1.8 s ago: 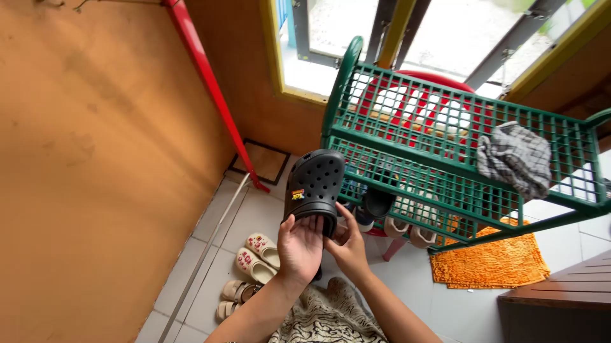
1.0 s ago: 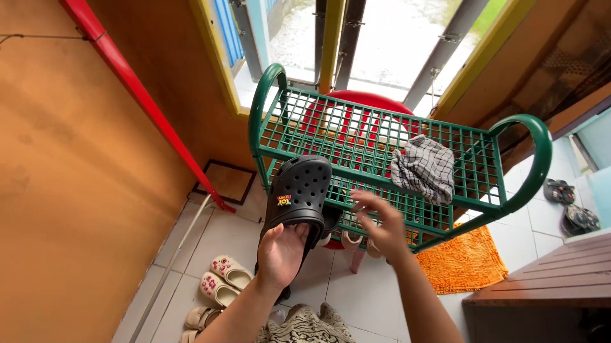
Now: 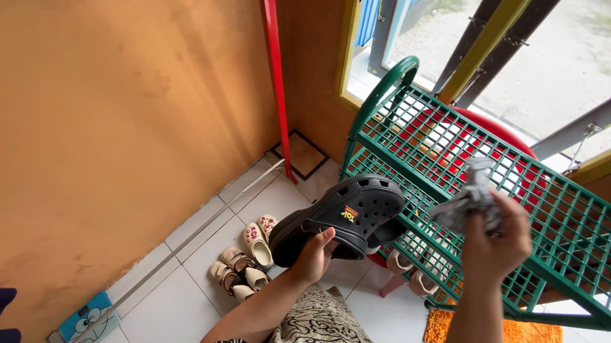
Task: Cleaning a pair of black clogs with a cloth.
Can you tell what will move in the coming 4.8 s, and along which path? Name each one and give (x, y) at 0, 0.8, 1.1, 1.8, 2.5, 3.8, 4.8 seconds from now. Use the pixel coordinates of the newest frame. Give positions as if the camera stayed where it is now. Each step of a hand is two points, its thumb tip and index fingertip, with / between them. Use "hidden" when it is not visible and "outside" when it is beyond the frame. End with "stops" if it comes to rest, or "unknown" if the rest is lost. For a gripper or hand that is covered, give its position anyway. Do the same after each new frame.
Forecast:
black clog: (339, 219) (288, 224) (298, 217) (300, 223) (310, 210) (292, 198) (287, 204)
checkered cloth: (468, 202) (297, 192) (330, 177) (324, 181) (365, 172) (310, 167) (306, 177)
left hand: (332, 228)/(349, 212) (309, 240)/(332, 210) (328, 249)/(330, 222) (330, 255)/(332, 228) (322, 235)/(319, 210) (303, 200)/(311, 192) (302, 209)/(299, 201)
right hand: (480, 209)/(495, 193) (325, 207)/(320, 193) (357, 194)/(351, 180) (365, 204)/(335, 191) (387, 202)/(366, 185) (320, 201)/(316, 177) (324, 211)/(308, 194)

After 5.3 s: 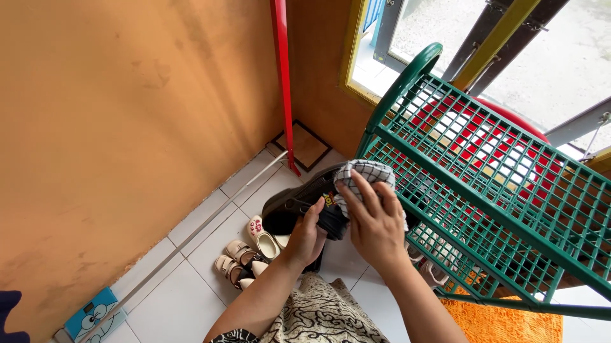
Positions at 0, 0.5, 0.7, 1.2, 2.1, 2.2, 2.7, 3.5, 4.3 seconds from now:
black clog: (313, 198) (318, 192) (317, 204) (322, 200) (318, 197) (323, 197) (323, 188) (323, 190) (306, 189)
checkered cloth: (365, 180) (361, 203) (350, 185) (381, 185) (353, 196) (347, 209) (351, 195) (348, 194) (328, 214)
left hand: (321, 207)/(328, 198) (289, 185)/(312, 185) (341, 204)/(333, 221) (334, 212)/(337, 200) (313, 191)/(320, 193) (305, 193)/(314, 196) (319, 196)/(329, 192) (301, 185)/(327, 182) (285, 181)/(302, 176)
right hand: (351, 203)/(339, 185) (361, 228)/(343, 213) (345, 213)/(333, 192) (371, 208)/(363, 189) (347, 222)/(330, 206) (344, 232)/(327, 218) (342, 217)/(328, 199) (343, 215)/(334, 197) (325, 237)/(310, 221)

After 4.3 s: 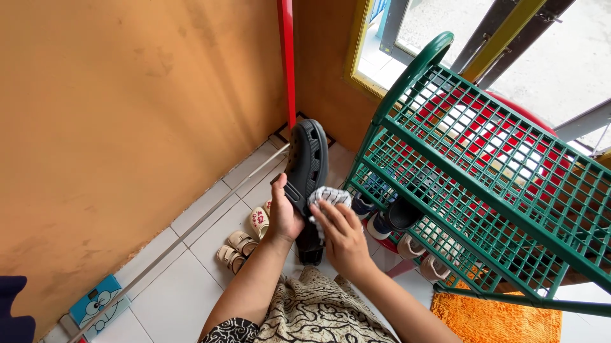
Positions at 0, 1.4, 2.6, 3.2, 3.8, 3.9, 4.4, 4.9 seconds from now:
black clog: (307, 176) (309, 164) (283, 180) (279, 182) (283, 182) (276, 180) (297, 183) (304, 177)
checkered cloth: (329, 202) (312, 185) (325, 195) (316, 212) (318, 199) (316, 206) (329, 207) (325, 195)
left hand: (287, 167)/(304, 163) (293, 173)/(308, 172) (257, 171)/(273, 160) (251, 168)/(267, 159) (255, 169)/(274, 161) (250, 168)/(263, 158) (271, 171)/(292, 161) (305, 177)/(319, 175)
right hand: (325, 225)/(311, 208) (309, 208)/(291, 190) (323, 217)/(307, 202) (313, 236)/(296, 219) (308, 219)/(296, 203) (309, 231)/(296, 213) (310, 240)/(316, 215) (324, 220)/(305, 207)

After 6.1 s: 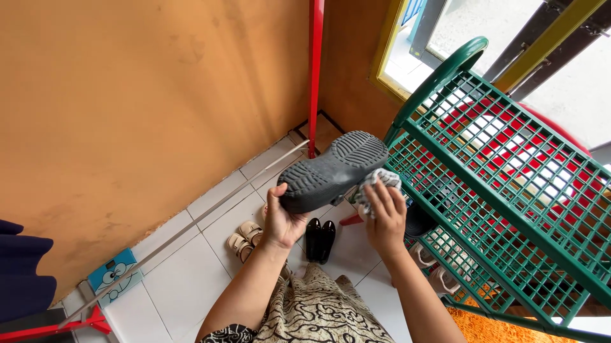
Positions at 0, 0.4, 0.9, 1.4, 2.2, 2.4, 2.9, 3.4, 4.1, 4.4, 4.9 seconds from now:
black clog: (333, 172) (340, 171) (330, 179) (326, 180) (307, 190) (311, 188) (314, 183) (313, 185) stops
checkered cloth: (377, 186) (335, 198) (381, 175) (387, 173) (344, 180) (356, 177) (357, 188) (356, 193) (367, 191) (377, 181) (350, 208)
left hand: (287, 177)/(296, 176) (288, 182)/(300, 183) (277, 184)/(294, 186) (270, 187)/(292, 182) (327, 195)/(333, 182) (330, 201)/(327, 177) (316, 187)/(302, 173) (311, 182)/(297, 173) (328, 192)/(311, 178) (325, 189)/(306, 177) (317, 190)/(304, 180)
right hand: (372, 207)/(366, 186) (331, 222)/(318, 213) (370, 192)/(375, 173) (376, 194)/(378, 172) (333, 206)/(326, 187) (354, 201)/(338, 180) (347, 214)/(330, 193) (345, 218)/(328, 201) (351, 210)/(337, 192) (365, 201)/(345, 180) (351, 233)/(331, 217)

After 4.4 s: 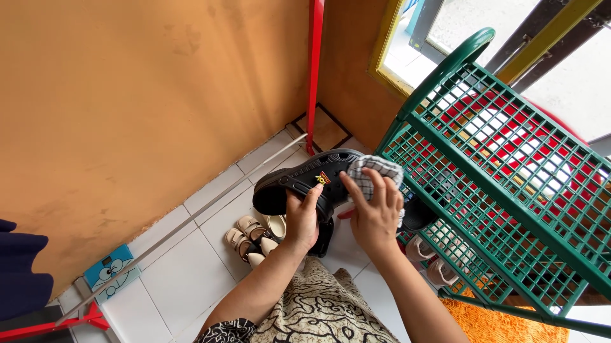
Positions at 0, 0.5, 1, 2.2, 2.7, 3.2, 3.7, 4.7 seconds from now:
black clog: (313, 183) (316, 181) (329, 176) (348, 174) (364, 184) (394, 194) (385, 203) (375, 238)
checkered cloth: (376, 175) (349, 202) (370, 171) (363, 224) (367, 249) (355, 267) (346, 269) (347, 301)
left hand: (324, 184)/(304, 171) (316, 184)/(302, 175) (327, 178)/(325, 172) (317, 176)/(328, 167) (335, 182)/(350, 175) (368, 196)/(383, 201) (357, 241)/(355, 245) (338, 260)/(349, 225)
right hand: (363, 196)/(344, 174) (349, 228)/(329, 212) (361, 198)/(353, 178) (360, 247)/(356, 225) (348, 243)/(370, 227) (359, 240)/(368, 236) (350, 243)/(356, 238) (350, 275)/(357, 268)

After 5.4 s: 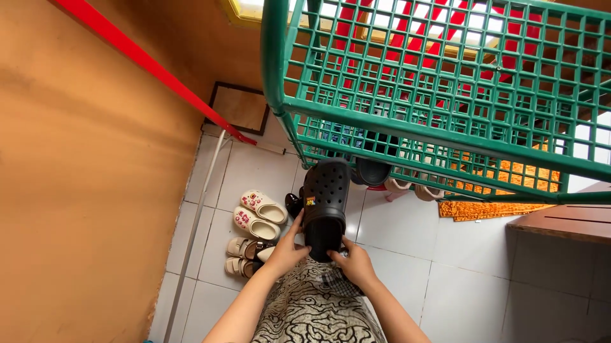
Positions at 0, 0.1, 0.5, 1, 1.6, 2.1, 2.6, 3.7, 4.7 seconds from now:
black clog: (326, 208) (325, 201) (325, 175) (328, 149) (332, 134) (336, 130) (336, 121) stops
checkered cloth: (339, 281) (341, 274) (337, 241) (329, 212) (325, 200) (326, 197) (350, 210) (368, 209) (347, 254)
black clog: (375, 158) (375, 158) (375, 158) (375, 158) (375, 158) (375, 158) (375, 158) (381, 146) (360, 183)
left hand: (308, 249)/(302, 208) (308, 242)/(302, 202) (314, 211)/(306, 179) (312, 181)/(304, 162) (313, 173)/(310, 159) (313, 165)/(307, 157) (337, 180)/(334, 168) (367, 174)/(356, 155) (344, 223)/(331, 198)
right hand: (329, 252)/(337, 238) (330, 245)/(336, 229) (327, 209)/(340, 200) (330, 176)/(342, 172) (333, 163)/(341, 165) (338, 163)/(343, 165) (360, 178)/(361, 182) (378, 177)/(394, 170) (358, 228)/(374, 213)

